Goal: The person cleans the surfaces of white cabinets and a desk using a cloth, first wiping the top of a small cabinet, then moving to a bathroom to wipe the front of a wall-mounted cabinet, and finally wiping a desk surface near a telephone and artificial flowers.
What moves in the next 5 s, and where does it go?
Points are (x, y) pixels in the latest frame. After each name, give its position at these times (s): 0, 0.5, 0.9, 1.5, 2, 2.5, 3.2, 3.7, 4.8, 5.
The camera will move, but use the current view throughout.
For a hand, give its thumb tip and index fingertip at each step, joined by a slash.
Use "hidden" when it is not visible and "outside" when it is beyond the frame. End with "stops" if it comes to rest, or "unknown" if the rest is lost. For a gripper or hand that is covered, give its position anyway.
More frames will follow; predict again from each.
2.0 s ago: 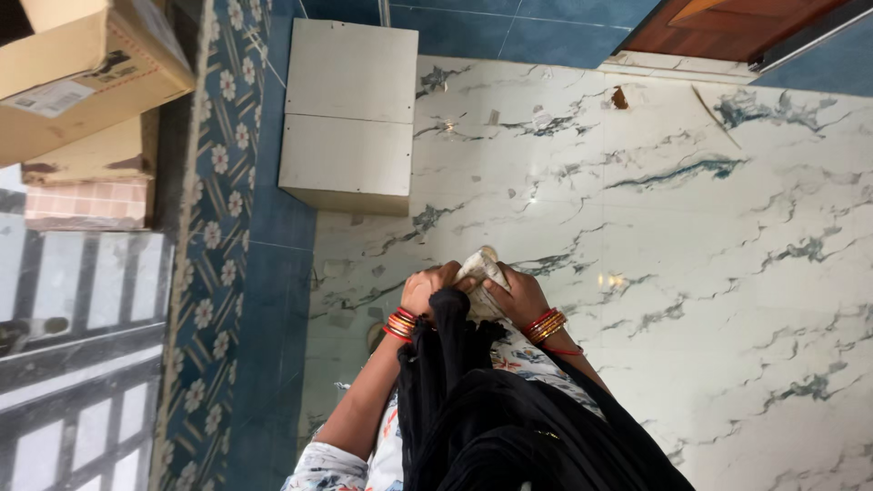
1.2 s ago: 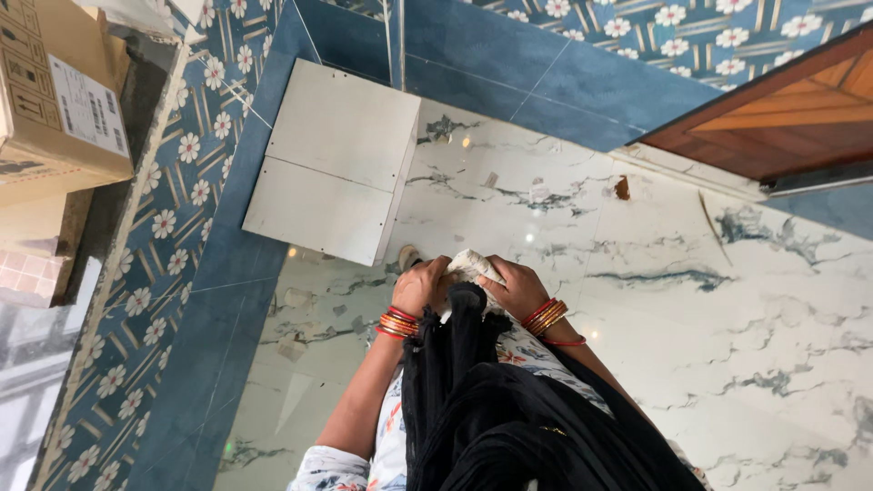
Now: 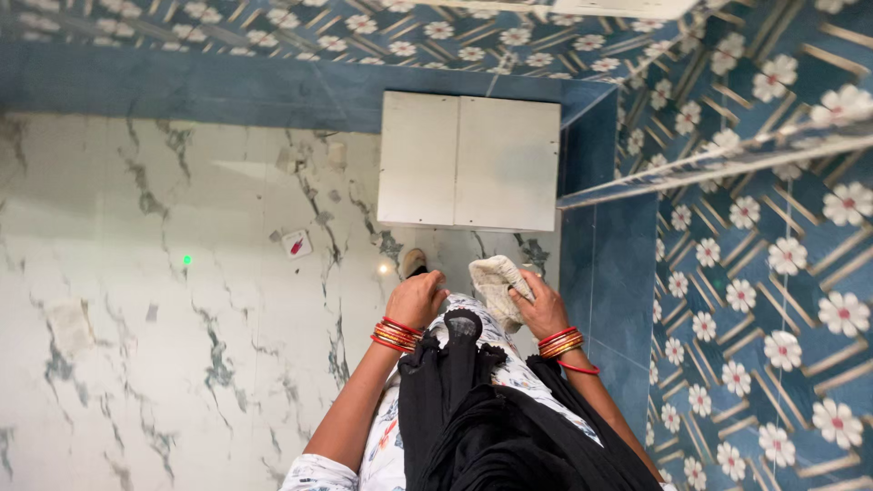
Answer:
beige checked cloth: (498, 288) (510, 231) (505, 179) (481, 164) (473, 117) (499, 125) (399, 202) (532, 178) (550, 222) (548, 241)
left hand: (447, 292)/(440, 281) (448, 287)/(439, 278) (442, 284)/(432, 277) (448, 249)/(441, 239) (426, 223)/(430, 200) (430, 219)/(432, 197) (419, 230)/(414, 218) (416, 229)/(408, 205) (445, 239)/(429, 212) (448, 228)/(435, 213)
right hand: (510, 292)/(515, 275) (523, 238)/(528, 221) (510, 197)/(526, 170) (487, 194)/(490, 175) (465, 138)/(462, 116) (492, 141)/(500, 124) (399, 206)/(383, 202) (521, 179)/(532, 164) (548, 224)/(560, 211) (547, 227)/(551, 219)

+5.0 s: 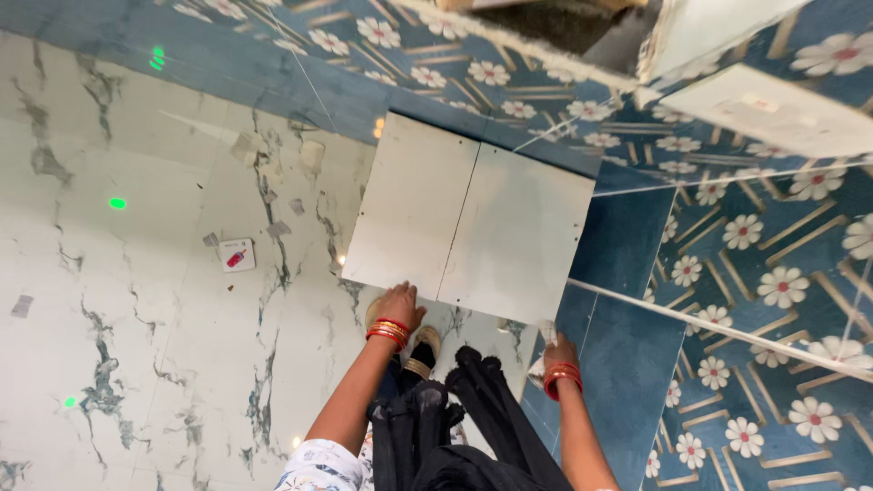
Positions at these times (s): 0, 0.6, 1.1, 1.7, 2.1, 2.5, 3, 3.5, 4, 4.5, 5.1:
beige checked cloth: (546, 349) (449, 343) (502, 415) outside outside outside outside outside outside outside outside
left hand: (429, 308)/(417, 283) (474, 437)/(439, 373) outside/(521, 462) outside outside outside outside outside outside outside outside
right hand: (548, 333)/(555, 321) (463, 311)/(450, 289) (513, 370)/(487, 355) outside outside outside outside outside outside outside outside

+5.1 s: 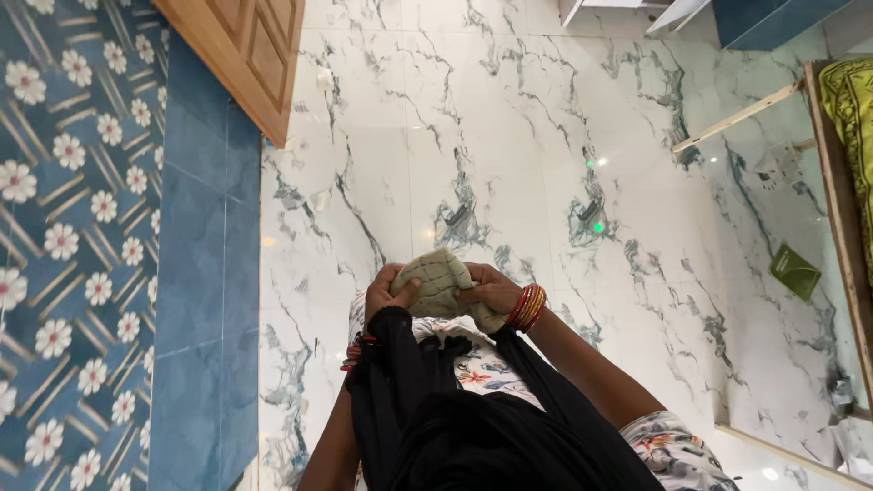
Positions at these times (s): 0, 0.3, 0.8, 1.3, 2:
beige checked cloth: (441, 285) (440, 168) (491, 6) outside outside
left hand: (418, 282)/(414, 275) (419, 164)/(418, 160) outside outside outside
right hand: (458, 298)/(440, 280) (454, 175)/(438, 163) (498, 32)/(491, 25) outside outside

